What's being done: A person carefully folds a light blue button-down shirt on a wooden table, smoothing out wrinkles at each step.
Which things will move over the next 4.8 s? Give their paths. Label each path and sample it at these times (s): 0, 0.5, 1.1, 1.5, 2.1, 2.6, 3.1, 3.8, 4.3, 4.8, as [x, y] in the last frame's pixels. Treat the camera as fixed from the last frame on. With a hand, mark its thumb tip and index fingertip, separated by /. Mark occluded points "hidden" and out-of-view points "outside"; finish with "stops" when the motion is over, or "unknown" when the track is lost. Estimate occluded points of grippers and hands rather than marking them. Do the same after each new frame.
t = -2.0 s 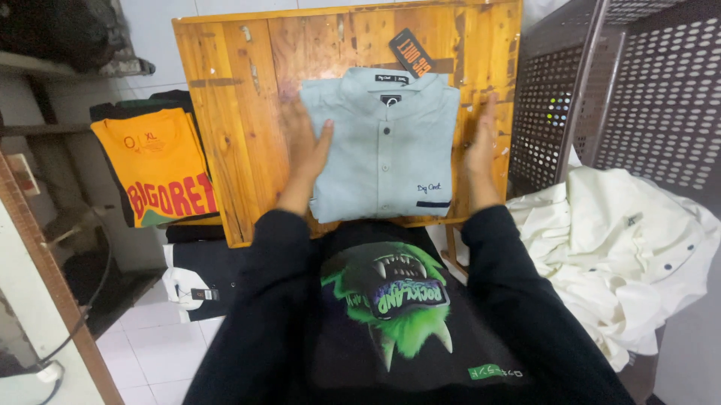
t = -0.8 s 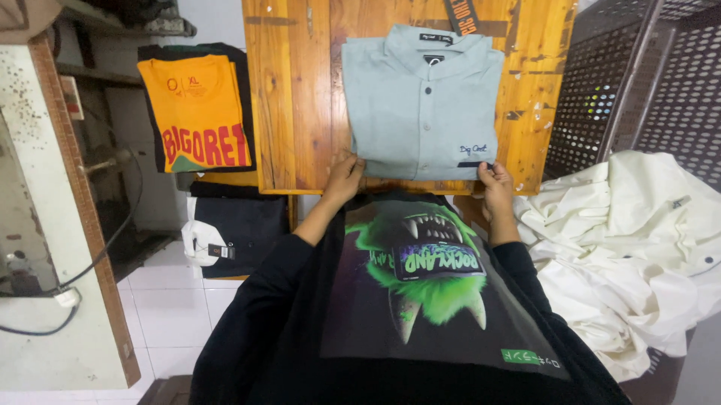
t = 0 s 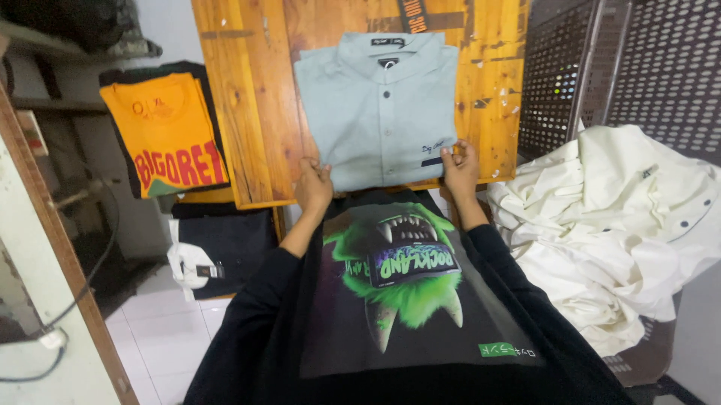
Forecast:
light blue button-down shirt: [383, 115] [384, 107] [400, 100] [419, 98] [410, 84] [389, 94] [396, 73] [396, 77] stops
left hand: [327, 166]/[316, 165] [372, 171]/[366, 138] [468, 52]/[457, 27] [461, 21]/[444, 16] [417, 109]/[419, 87] [363, 143]/[348, 105] [338, 146]/[330, 137] [345, 155]/[339, 124] [342, 133]/[340, 141] [333, 142]/[321, 136]
right hand: [447, 150]/[457, 142] [409, 159]/[412, 129] [393, 166]/[384, 142] [424, 156]/[436, 125] [412, 155]/[427, 122] [401, 146]/[404, 115] [425, 157]/[425, 146] [420, 154]/[422, 146] [430, 155]/[428, 154] [428, 150]/[432, 141]

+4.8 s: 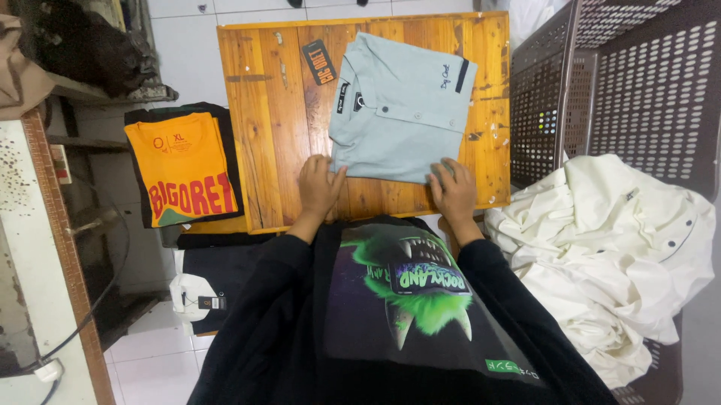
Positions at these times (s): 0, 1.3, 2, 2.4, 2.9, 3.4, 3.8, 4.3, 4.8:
light blue button-down shirt: [402, 111] [398, 112] [392, 127] [402, 135] [399, 137] [405, 149] [404, 152] [395, 163] [393, 156]
left hand: [344, 168]/[332, 163] [343, 163]/[335, 154] [349, 177]/[330, 164] [368, 175]/[359, 156] [335, 110]/[333, 106] [331, 148]/[323, 154] [327, 154]/[327, 153] [326, 170]/[324, 174] [330, 178]/[325, 178]
right hand: [431, 173]/[434, 165] [407, 169]/[415, 164] [428, 184]/[431, 159] [417, 201]/[413, 182] [384, 223]/[384, 207] [419, 215]/[427, 216] [433, 218]/[440, 220] [433, 228]/[430, 228] [419, 207]/[422, 201]

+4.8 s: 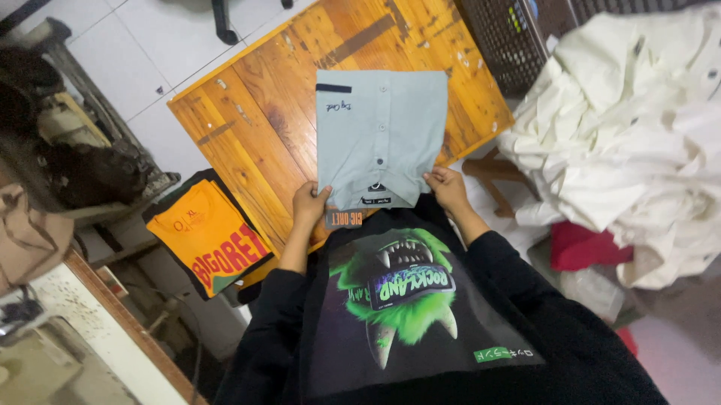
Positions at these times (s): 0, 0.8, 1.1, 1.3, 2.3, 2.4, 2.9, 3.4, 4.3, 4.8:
light blue button-down shirt: [381, 137] [368, 125] [370, 122] [369, 123] [369, 123] [369, 123] [368, 122] [347, 118] [353, 124] [348, 153]
left hand: [329, 189]/[325, 190] [344, 192]/[337, 196] [349, 189]/[323, 177] [365, 184]/[348, 166] [417, 153]/[394, 132] [388, 152]/[357, 147] [382, 160]/[333, 149] [320, 155]/[290, 155] [352, 166]/[337, 187] [324, 226]/[335, 216]
right hand: [423, 175]/[424, 167] [443, 138]/[448, 141] [438, 124]/[442, 97] [412, 140]/[404, 111] [344, 65]/[338, 45] [314, 93]/[292, 77] [300, 105]/[277, 92] [386, 113]/[402, 83] [404, 107]/[397, 87] [357, 143]/[351, 137]

